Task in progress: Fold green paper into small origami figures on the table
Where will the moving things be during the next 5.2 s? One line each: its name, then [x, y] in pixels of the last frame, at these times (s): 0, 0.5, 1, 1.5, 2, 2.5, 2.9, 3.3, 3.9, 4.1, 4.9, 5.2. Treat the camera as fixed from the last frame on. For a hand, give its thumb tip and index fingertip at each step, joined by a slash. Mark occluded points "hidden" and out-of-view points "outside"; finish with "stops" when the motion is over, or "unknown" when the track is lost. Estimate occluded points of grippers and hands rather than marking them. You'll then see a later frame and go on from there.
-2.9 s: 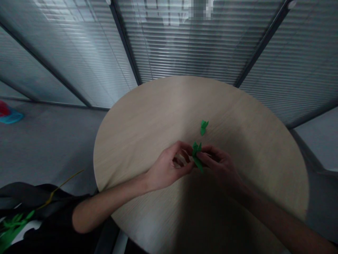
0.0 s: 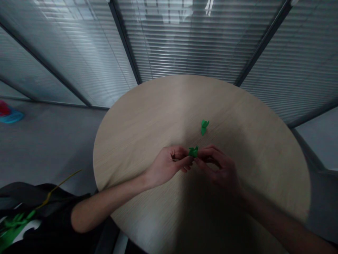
small green origami figure: [194, 152] [195, 153] [196, 153] [195, 159] [196, 161] [197, 164] [197, 164] [198, 163] [197, 163] [197, 165] [196, 160] [197, 157]
left hand: [196, 158]/[193, 160] [195, 159]/[192, 159] [194, 160]/[193, 159] [192, 158]/[193, 157] [191, 159]/[194, 158] [191, 162]/[194, 161] [192, 165]/[194, 162] [194, 166]/[194, 164] [193, 165]/[193, 165] [193, 166]/[195, 165] [193, 164]/[195, 160] [193, 162]/[194, 158]
right hand: [196, 159]/[195, 158] [199, 159]/[195, 159] [199, 163]/[192, 160] [206, 157]/[205, 156] [202, 163]/[203, 163] [200, 167]/[198, 163] [197, 167]/[195, 158] [196, 167]/[194, 157] [197, 166]/[194, 156] [199, 166]/[195, 158] [200, 161]/[197, 158] [201, 157]/[200, 158]

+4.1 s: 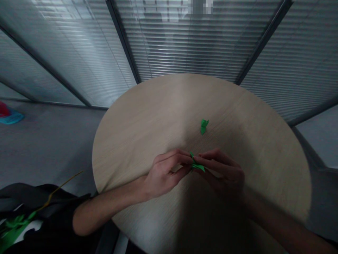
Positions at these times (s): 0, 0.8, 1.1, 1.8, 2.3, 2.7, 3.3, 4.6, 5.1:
small green origami figure: [197, 165] [196, 160] [197, 157] [195, 154] [195, 157] [195, 153] [194, 151] [194, 144] [195, 133]
left hand: [193, 167]/[195, 166] [193, 164]/[194, 160] [193, 162]/[194, 158] [194, 158]/[194, 156] [190, 158]/[192, 156] [193, 158]/[194, 153] [191, 154]/[191, 144] [173, 136]/[175, 131] [172, 136]/[174, 132]
right hand: [198, 167]/[194, 158] [200, 161]/[197, 159] [201, 157]/[200, 158] [198, 154]/[198, 154] [195, 161]/[193, 151] [199, 152]/[199, 150] [195, 148]/[197, 146] [196, 141]/[196, 140] [197, 131]/[195, 130]

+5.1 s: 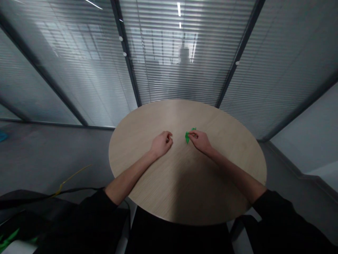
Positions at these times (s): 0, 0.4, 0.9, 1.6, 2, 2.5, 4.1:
left hand: [171, 139]/[172, 137] [171, 139]/[172, 137] [171, 139]/[172, 137] [171, 139]/[172, 137] [173, 138]/[172, 141] [181, 149]/[175, 156] unknown
right hand: [189, 136]/[187, 135] [188, 132]/[187, 132] [189, 131]/[187, 131] [189, 131]/[189, 129] [191, 136]/[192, 140] [189, 144]/[194, 151] [189, 145]/[193, 152]

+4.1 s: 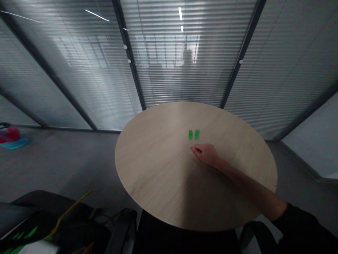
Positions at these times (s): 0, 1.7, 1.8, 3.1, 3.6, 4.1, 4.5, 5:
square green paper sheet: hidden hidden hidden hidden hidden [173, 207] [181, 157] [188, 159]
right hand: [192, 148]/[197, 155] [192, 148]/[196, 155] [192, 148]/[196, 155] [191, 149]/[195, 155] [191, 149]/[195, 155] [191, 148]/[195, 154] [196, 142]/[200, 150] [197, 142]/[201, 149]

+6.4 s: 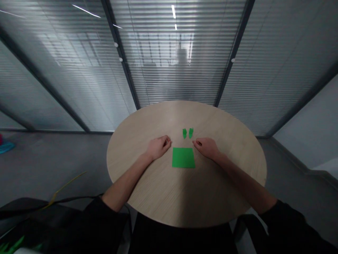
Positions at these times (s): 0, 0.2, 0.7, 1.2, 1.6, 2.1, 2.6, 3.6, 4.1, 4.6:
square green paper sheet: [184, 157] [184, 157] [184, 157] [184, 156] [184, 156] [183, 157] [184, 155] [183, 149] stops
left hand: [171, 142]/[169, 145] [171, 142]/[169, 145] [181, 150]/[179, 140] [183, 157]/[181, 149] [183, 157]/[181, 148] [183, 156]/[183, 148] [182, 154]/[182, 140] [179, 146]/[179, 146] [178, 145]/[177, 146] [177, 143]/[176, 146]
right hand: [194, 142]/[198, 148] [194, 142]/[198, 148] [194, 141]/[197, 146] [186, 151]/[187, 148] [186, 152]/[186, 148] [185, 154]/[186, 150] [186, 153]/[187, 151] [187, 149]/[187, 149] [187, 148]/[187, 148] [188, 146]/[189, 147]

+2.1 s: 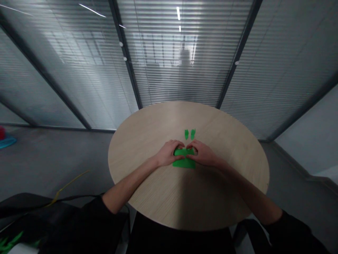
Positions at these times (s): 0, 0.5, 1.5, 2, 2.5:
square green paper sheet: [184, 158] [185, 156] [184, 150] stops
left hand: [184, 157]/[184, 149] [183, 155]/[183, 142] [181, 147]/[180, 147] [180, 146]/[179, 147] [179, 144]/[177, 147]
right hand: [186, 155]/[187, 151] [187, 154]/[188, 152] [188, 150]/[188, 150] [189, 150]/[189, 149] [190, 148]/[190, 149]

